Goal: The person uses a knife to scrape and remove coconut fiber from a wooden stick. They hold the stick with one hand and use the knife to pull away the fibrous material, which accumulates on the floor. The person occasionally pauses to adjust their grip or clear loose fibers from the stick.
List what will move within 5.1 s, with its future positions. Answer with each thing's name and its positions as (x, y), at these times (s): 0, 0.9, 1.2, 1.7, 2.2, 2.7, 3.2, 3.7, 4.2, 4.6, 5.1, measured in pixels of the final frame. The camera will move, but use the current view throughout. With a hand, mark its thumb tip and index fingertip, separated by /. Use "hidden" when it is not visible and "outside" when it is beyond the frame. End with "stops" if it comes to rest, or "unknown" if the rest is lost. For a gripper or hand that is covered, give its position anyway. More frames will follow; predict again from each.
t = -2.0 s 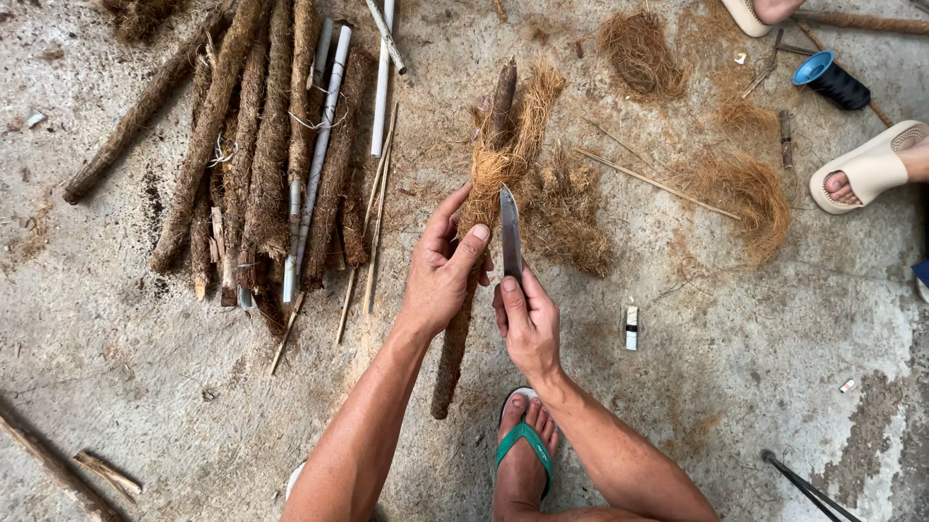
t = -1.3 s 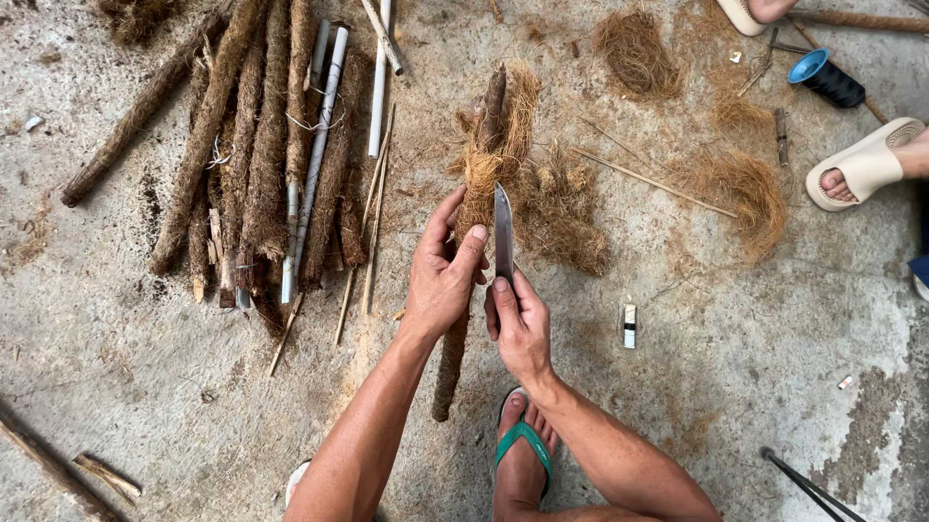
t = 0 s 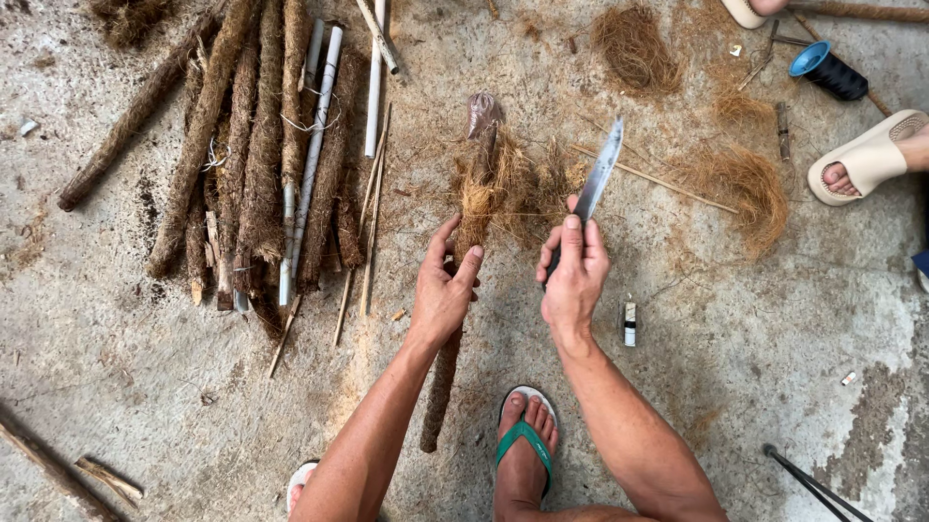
wooden stick wrapped in coconut fiber: (463, 268) (429, 229) (443, 239) (456, 249) (425, 278) (416, 280) (421, 285) (416, 286) (422, 293) (419, 292) (429, 265)
knife with black handle: (588, 200) (474, 307) stops
left hand: (480, 251)/(457, 214) (449, 223)/(416, 190) (464, 234)/(437, 200) (476, 243)/(454, 211) (464, 263)/(447, 239) (449, 270)/(440, 242) (464, 268)/(455, 244) (455, 275)/(448, 249) (460, 276)/(453, 253) (462, 277)/(450, 250) (439, 234)/(438, 227)
right hand: (569, 225)/(566, 201) (480, 323)/(490, 295) (508, 248)/(509, 229) (495, 224)/(497, 213) (498, 228)/(500, 228) (616, 180)/(610, 181) (505, 228)/(509, 224) (531, 202)/(535, 199) (486, 252)/(488, 246) (528, 204)/(531, 203) (602, 185)/(614, 165)

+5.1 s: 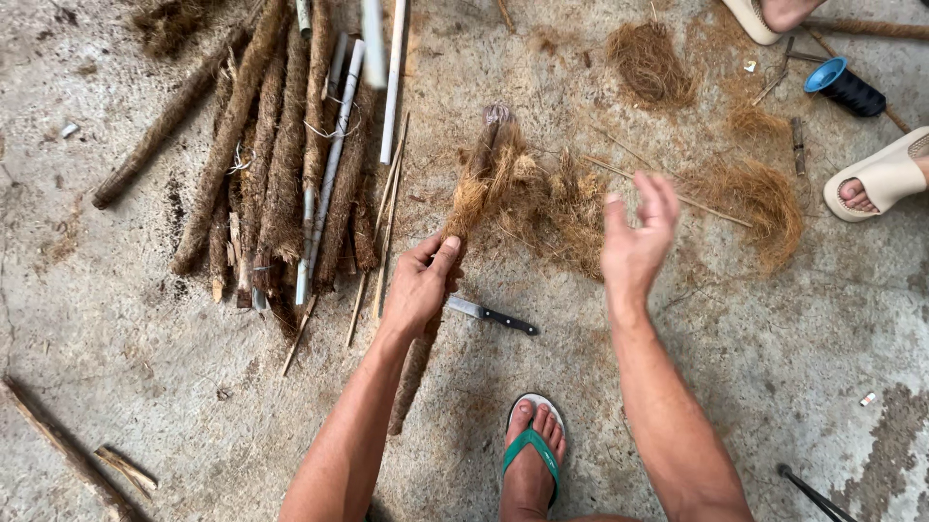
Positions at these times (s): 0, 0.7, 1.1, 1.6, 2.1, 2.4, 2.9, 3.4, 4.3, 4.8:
wooden stick wrapped in coconut fiber: (444, 273) (467, 282) (462, 280) (451, 259) (467, 257) (483, 258) (478, 264) (485, 264) (459, 219) (456, 207)
knife with black handle: (485, 313) (485, 313) (485, 313) (485, 313) (485, 313) (485, 313) (485, 313) (485, 313) (506, 282) (499, 292)
left hand: (455, 243)/(454, 235) (460, 231)/(466, 236) (475, 229)/(473, 228) (459, 209)/(460, 197) (466, 202)/(476, 209) (490, 219)/(495, 215) (472, 218)/(473, 227) (492, 244)/(496, 235) (452, 222)/(447, 191) (448, 216)/(444, 185)
right hand: (619, 198)/(632, 179) (521, 205)/(517, 216) (535, 198)/(525, 223) (521, 229)/(505, 257) (550, 215)/(535, 224) (506, 237)/(495, 241) (508, 232)/(502, 237) (520, 226)/(516, 236) (515, 316)/(522, 282) (510, 323)/(513, 286)

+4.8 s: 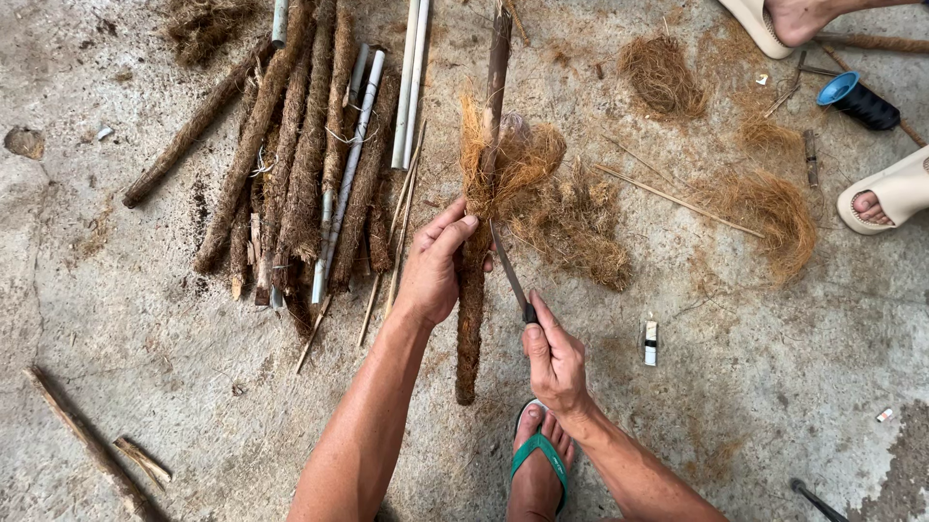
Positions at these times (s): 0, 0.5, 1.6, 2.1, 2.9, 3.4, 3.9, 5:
wooden stick wrapped in coconut fiber: (479, 215) (482, 213) (495, 243) (499, 283) (505, 278) (501, 280) (499, 275) (496, 245)
knife with black handle: (521, 296) (524, 293) (520, 278) (567, 243) (550, 237) (572, 225) (579, 221) (557, 278)
left hand: (471, 222)/(467, 195) (474, 225)/(470, 199) (489, 227)/(488, 209) (498, 253)/(496, 237) (509, 260)/(500, 239) (497, 257)/(494, 249) (503, 251)/(506, 254) (475, 230)/(493, 242)
right hand: (531, 331)/(535, 294) (530, 325)/(537, 291) (533, 303)/(511, 311) (570, 277)/(544, 287) (522, 252)/(522, 252) (530, 260)/(542, 277) (520, 262)/(542, 269) (557, 300)/(541, 298)

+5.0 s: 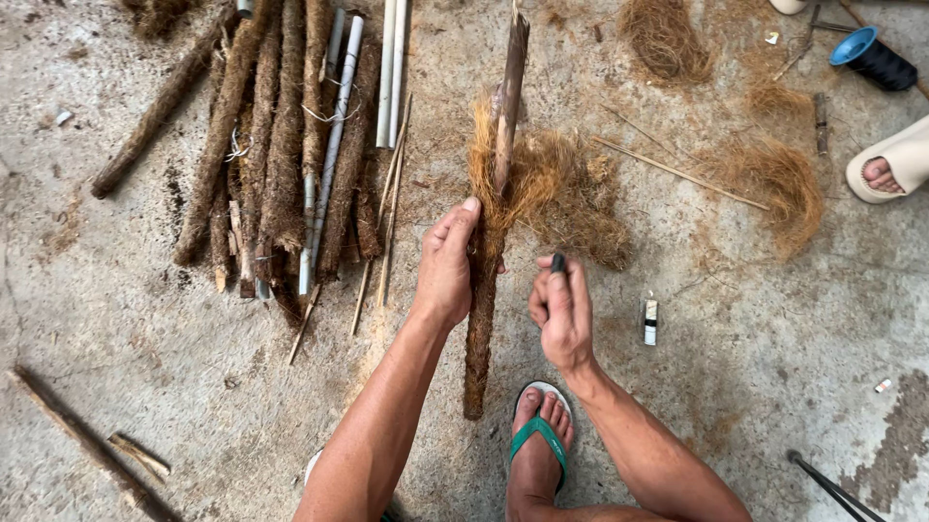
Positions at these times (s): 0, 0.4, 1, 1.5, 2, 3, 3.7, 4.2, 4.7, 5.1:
wooden stick wrapped in coconut fiber: (492, 225) (469, 202) (479, 202) (488, 201) (497, 235) (491, 245) (476, 253) (486, 272) (470, 256) (505, 241)
knife with black handle: (557, 264) (514, 286) (516, 287) (513, 285) (517, 280) (519, 270) (508, 262) (514, 267) (588, 237) (562, 196)
left hand: (469, 209)/(489, 220) (445, 188)/(466, 192) (453, 192)/(473, 201) (469, 194)/(477, 225) (479, 200)/(488, 230) (476, 196)/(488, 216) (463, 198)/(477, 220) (477, 209)/(493, 221) (453, 199)/(468, 218) (502, 211)/(511, 232)
right hand: (557, 281)/(539, 279) (523, 320)/(531, 283) (522, 320)/(524, 290) (518, 317)/(509, 302) (516, 309)/(510, 298) (524, 293)/(511, 290) (519, 286)/(501, 293) (520, 287)/(499, 282) (583, 278)/(550, 273) (519, 226)/(521, 237)

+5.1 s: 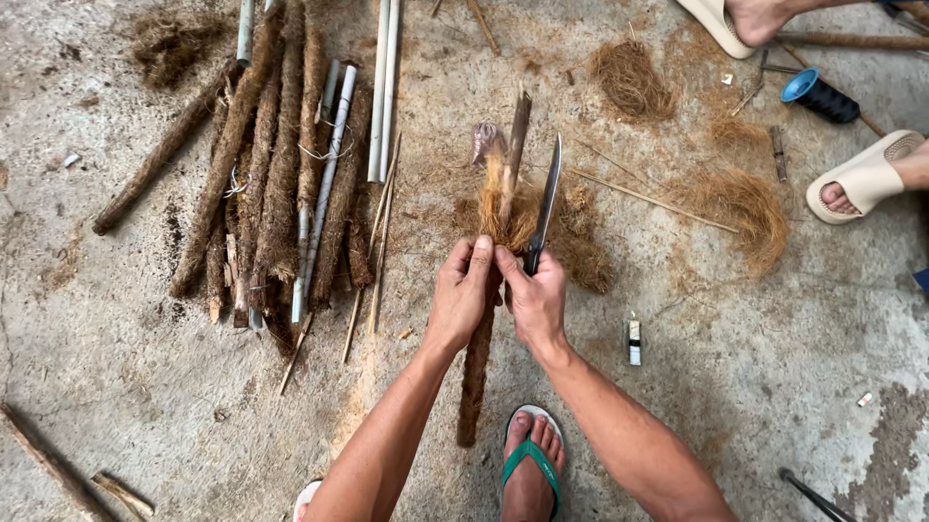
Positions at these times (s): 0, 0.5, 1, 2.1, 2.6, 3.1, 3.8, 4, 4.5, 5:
wooden stick wrapped in coconut fiber: (491, 270) (496, 261) (495, 254) (477, 214) (475, 209) (478, 214) (464, 221) (472, 225) (480, 233) (477, 253)
knife with black handle: (541, 226) (563, 215) (568, 222) (518, 295) (519, 298) (514, 295) stops
left hand: (486, 242)/(496, 261) (493, 254)/(494, 262) (488, 248)/(493, 254) (461, 228)/(467, 206) (462, 230)/(463, 207) (466, 230)/(470, 212) (453, 238)/(455, 219) (459, 240)/(465, 225) (466, 233)/(480, 226) (461, 235)/(476, 237)
right hand: (503, 255)/(505, 265) (521, 250)/(525, 268) (527, 247)/(530, 265) (531, 328)/(532, 295) (532, 327)/(531, 296) (522, 325)/(525, 296) (526, 325)/(523, 297) (526, 321)/(527, 292) (521, 317)/(526, 288) (532, 315)/(518, 289)

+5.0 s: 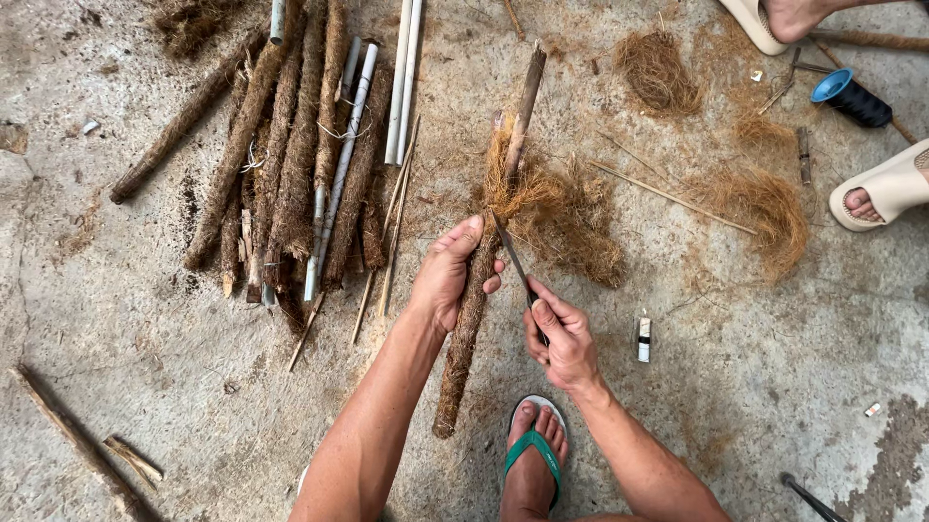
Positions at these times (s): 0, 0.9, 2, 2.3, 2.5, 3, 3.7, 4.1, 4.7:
wooden stick wrapped in coconut fiber: (491, 241) (519, 246) (507, 245) (517, 246) (534, 237) (520, 219) (505, 224) (525, 236) (505, 222)
knife with black handle: (524, 283) (571, 217) (578, 218) (587, 218) (603, 210) (553, 290) (539, 304) (560, 291) (539, 311)
left hand: (475, 221)/(491, 224) (522, 259)/(507, 250) (517, 266)/(507, 257) (506, 263)/(510, 257) (518, 271)/(526, 266) (503, 253)/(511, 231) (495, 253)/(492, 233) (509, 267)/(515, 250) (491, 254)/(497, 235)
right hand: (542, 306)/(529, 278) (533, 240)/(532, 252) (534, 240)/(536, 238) (539, 238)/(545, 241) (556, 233)/(562, 235) (561, 320)/(571, 280) (545, 331)/(551, 298) (562, 321)/(573, 287) (550, 341)/(552, 309)

